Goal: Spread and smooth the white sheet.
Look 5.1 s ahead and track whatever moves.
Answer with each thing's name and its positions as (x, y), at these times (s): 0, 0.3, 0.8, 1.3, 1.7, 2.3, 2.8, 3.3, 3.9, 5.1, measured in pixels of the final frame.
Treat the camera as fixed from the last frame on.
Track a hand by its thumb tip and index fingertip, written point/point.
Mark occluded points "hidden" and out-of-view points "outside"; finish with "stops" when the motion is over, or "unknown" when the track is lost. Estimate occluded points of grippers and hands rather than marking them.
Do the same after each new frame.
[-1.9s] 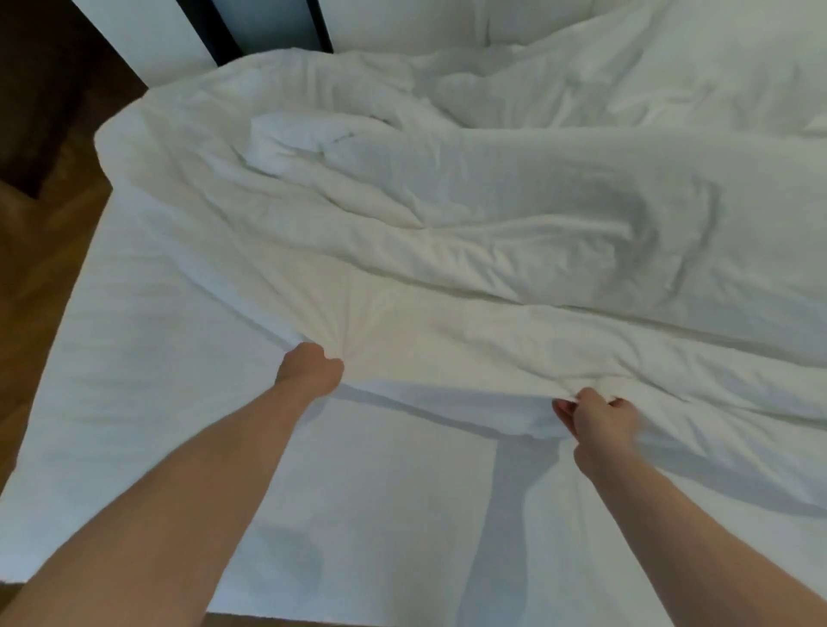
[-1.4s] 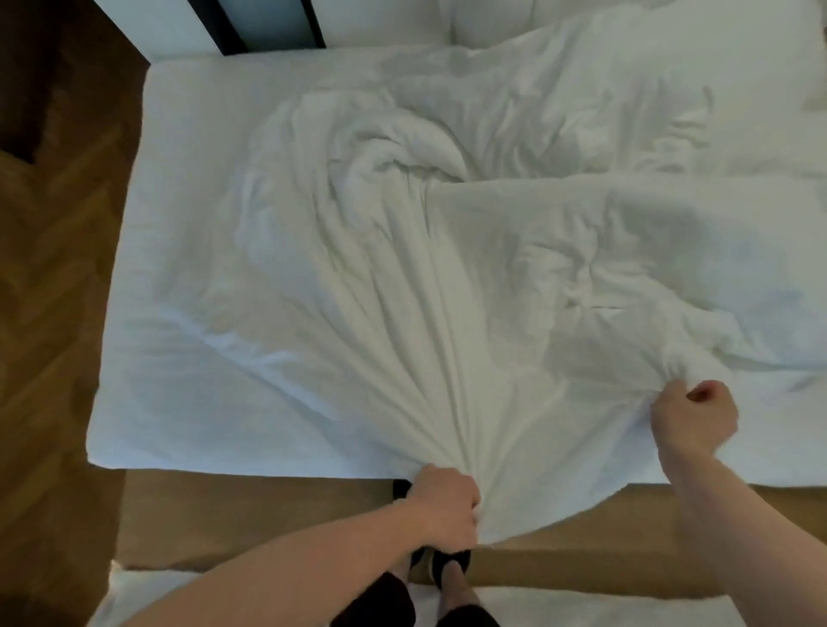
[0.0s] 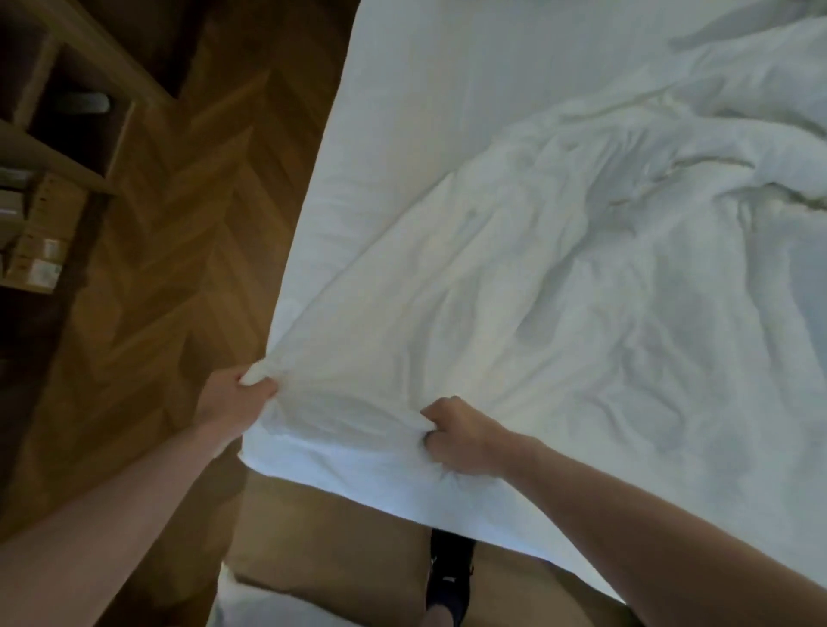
white quilt: (620, 297) (619, 325) (636, 323) (636, 323) (636, 323) (511, 342) (442, 348) (536, 388) (547, 332) (545, 226)
left hand: (275, 382)/(270, 380) (283, 479)/(251, 447) (372, 316)/(349, 288) (267, 400)/(265, 368) (236, 397)/(240, 362) (327, 343)/(350, 298) (272, 296)/(292, 277) (364, 274)/(379, 248) (483, 236)/(482, 232) (475, 163)/(480, 139)
right hand: (439, 444)/(438, 453) (443, 553)/(439, 508) (526, 356)/(541, 328) (356, 450)/(392, 417) (305, 455)/(353, 416) (291, 378)/(358, 372) (228, 405)/(213, 400) (298, 374)/(338, 378) (380, 319)/(415, 310) (398, 221)/(440, 226)

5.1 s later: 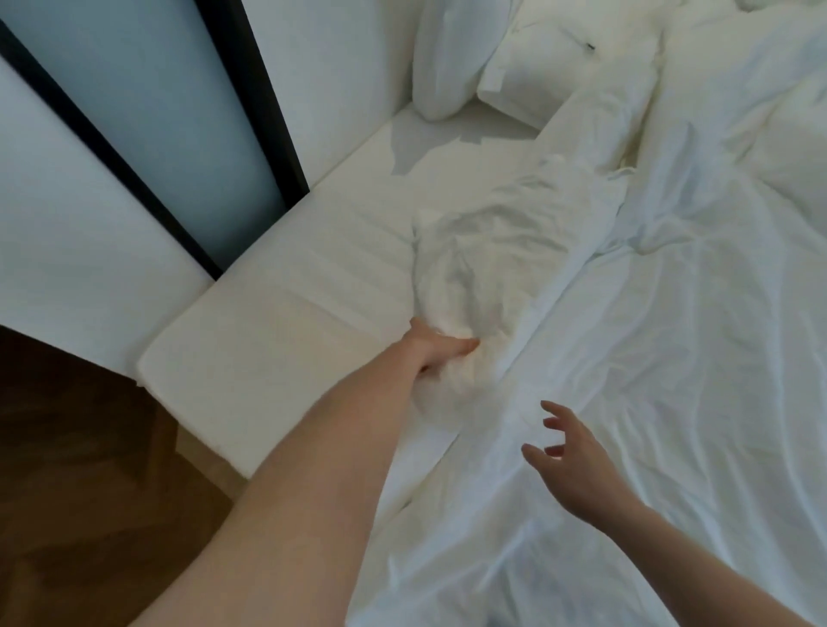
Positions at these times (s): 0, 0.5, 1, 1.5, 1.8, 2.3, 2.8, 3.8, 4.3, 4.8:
white quilt: (633, 297) (387, 258) (391, 289) (459, 302) (413, 266) (495, 305) (583, 346) (642, 406) (508, 293) (508, 293)
left hand: (481, 337)/(420, 327) (116, 327)/(117, 350) (200, 416)/(168, 420) (258, 346)/(221, 353) (101, 266)/(85, 266) (149, 371)/(118, 346) (481, 579)/(454, 525) outside outside outside
right hand: (524, 445)/(541, 400) (421, 341)/(447, 309) (364, 383)/(389, 349) (408, 474)/(457, 462) (451, 506)/(453, 512) (482, 556)/(482, 559) outside outside outside outside

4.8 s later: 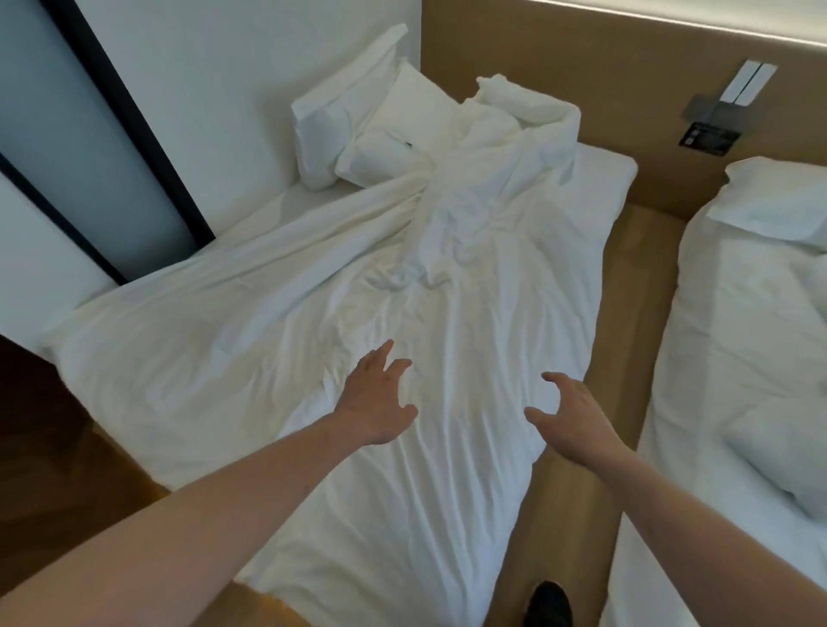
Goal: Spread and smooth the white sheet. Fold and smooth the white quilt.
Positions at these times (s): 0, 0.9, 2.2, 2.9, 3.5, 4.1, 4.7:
white quilt: (388, 310) (388, 310) (388, 310) (504, 197) (506, 186) (552, 162) (537, 163)
left hand: (415, 403)/(407, 355) (543, 213)/(516, 186) (569, 188)/(539, 193) (579, 179)/(571, 182) (548, 143)/(545, 145) (557, 129)/(544, 131) (509, 142)/(484, 132)
right hand: (528, 405)/(547, 371) (637, 206)/(639, 186) (618, 160)/(614, 158) (611, 154)/(612, 157) (563, 150)/(565, 163) (678, 126)/(680, 130) (576, 131)/(573, 123)

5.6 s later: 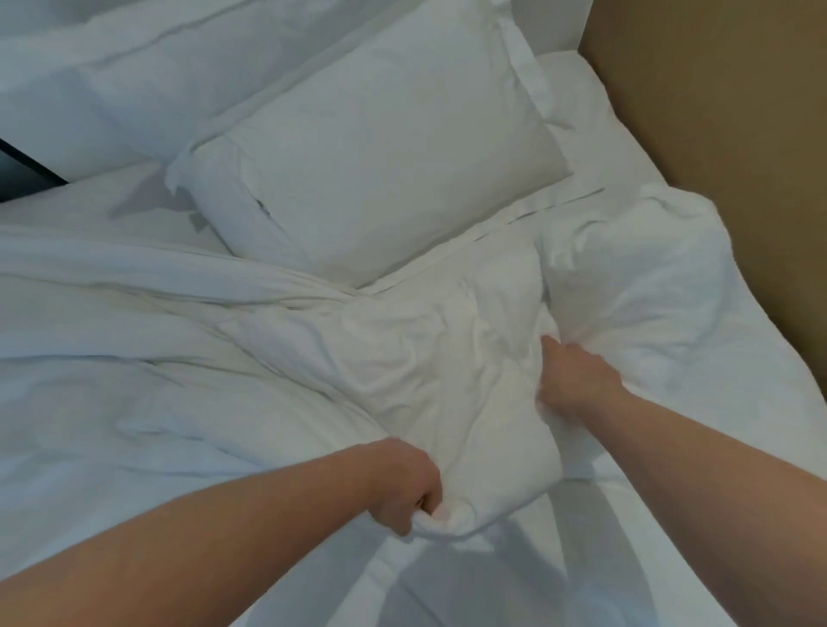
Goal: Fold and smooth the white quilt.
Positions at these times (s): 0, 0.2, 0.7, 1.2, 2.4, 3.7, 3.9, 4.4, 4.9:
white quilt: (362, 427) (385, 448) (420, 430) (367, 315) (381, 344) (381, 344) (381, 344) outside outside
left hand: (410, 518)/(428, 508) (435, 334)/(436, 329) (393, 365)/(380, 339) (266, 109)/(245, 92) outside/(144, 590) outside outside outside outside
right hand: (541, 376)/(545, 340) (571, 439)/(563, 424) (533, 341)/(588, 294) (718, 138)/(746, 121) outside/(408, 553) outside outside outside outside

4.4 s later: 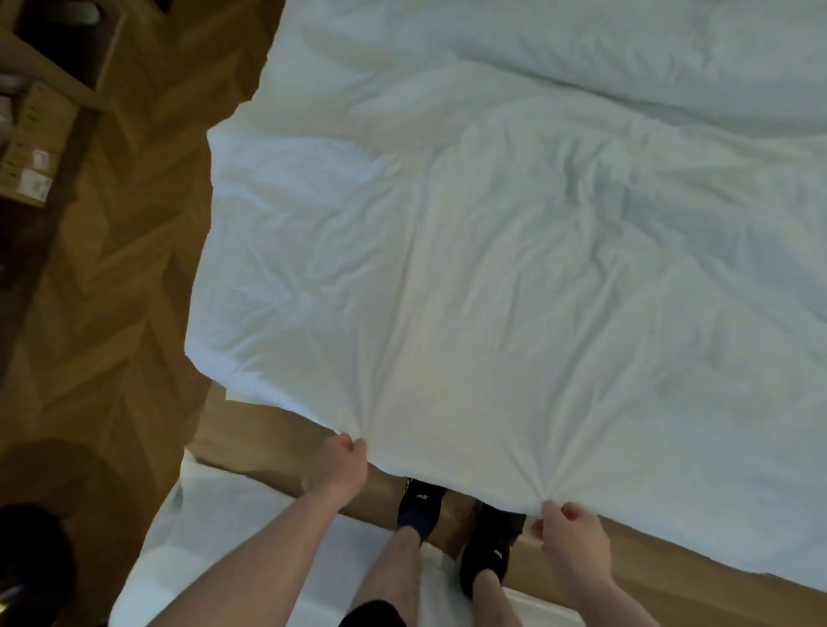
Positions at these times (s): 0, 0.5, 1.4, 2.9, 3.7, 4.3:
white quilt: (556, 246) (640, 193) (328, 90) (341, 169) (405, 151) (481, 137)
left hand: (357, 441)/(356, 465) (324, 479)/(318, 509) (70, 338)/(83, 328) (150, 374)/(157, 368) (69, 324)/(98, 343) outside/(17, 405)
right hand: (549, 509)/(536, 527) (579, 578)/(570, 583) (187, 328)/(237, 295) (244, 404)/(273, 370) (180, 439)/(135, 498) (202, 402)/(219, 434)

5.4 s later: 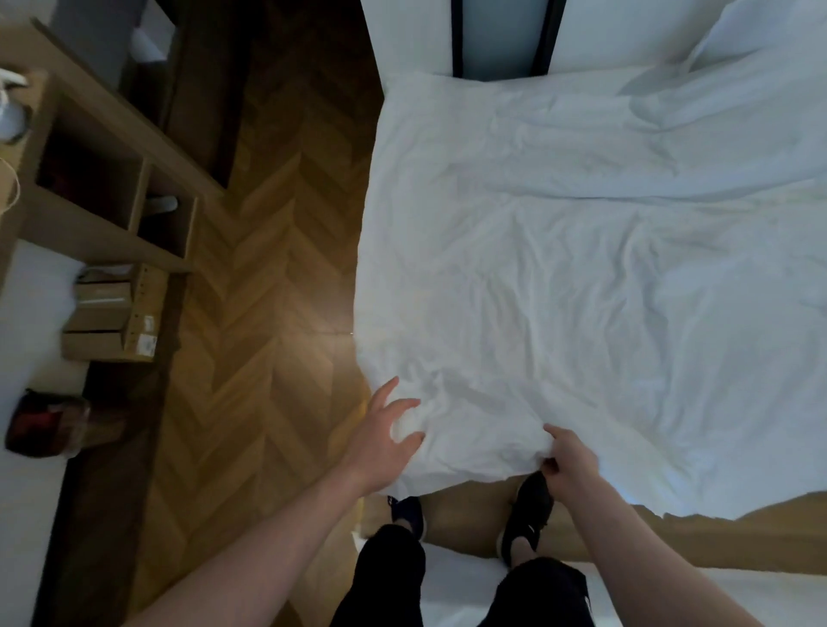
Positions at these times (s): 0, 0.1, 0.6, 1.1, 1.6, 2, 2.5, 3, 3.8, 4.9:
white quilt: (607, 271) (592, 273) (608, 263) (635, 274) (566, 266) (539, 259) (563, 206) (604, 162) (516, 97) (501, 161)
left hand: (426, 431)/(418, 398) (430, 432)/(417, 401) (392, 423)/(401, 407) (440, 369)/(427, 358) (388, 388)/(397, 376) (363, 377)/(370, 365) (366, 229)/(367, 227) (401, 120)/(401, 128) outside/(371, 5) (387, 182)/(375, 206)
right hand: (536, 429)/(540, 432) (530, 426)/(535, 431) (503, 406)/(510, 419) (504, 383)/(517, 392) (471, 404)/(471, 416) (467, 392)/(474, 394) (482, 231)/(496, 223) (524, 109)/(542, 102) outside (447, 209)/(467, 246)

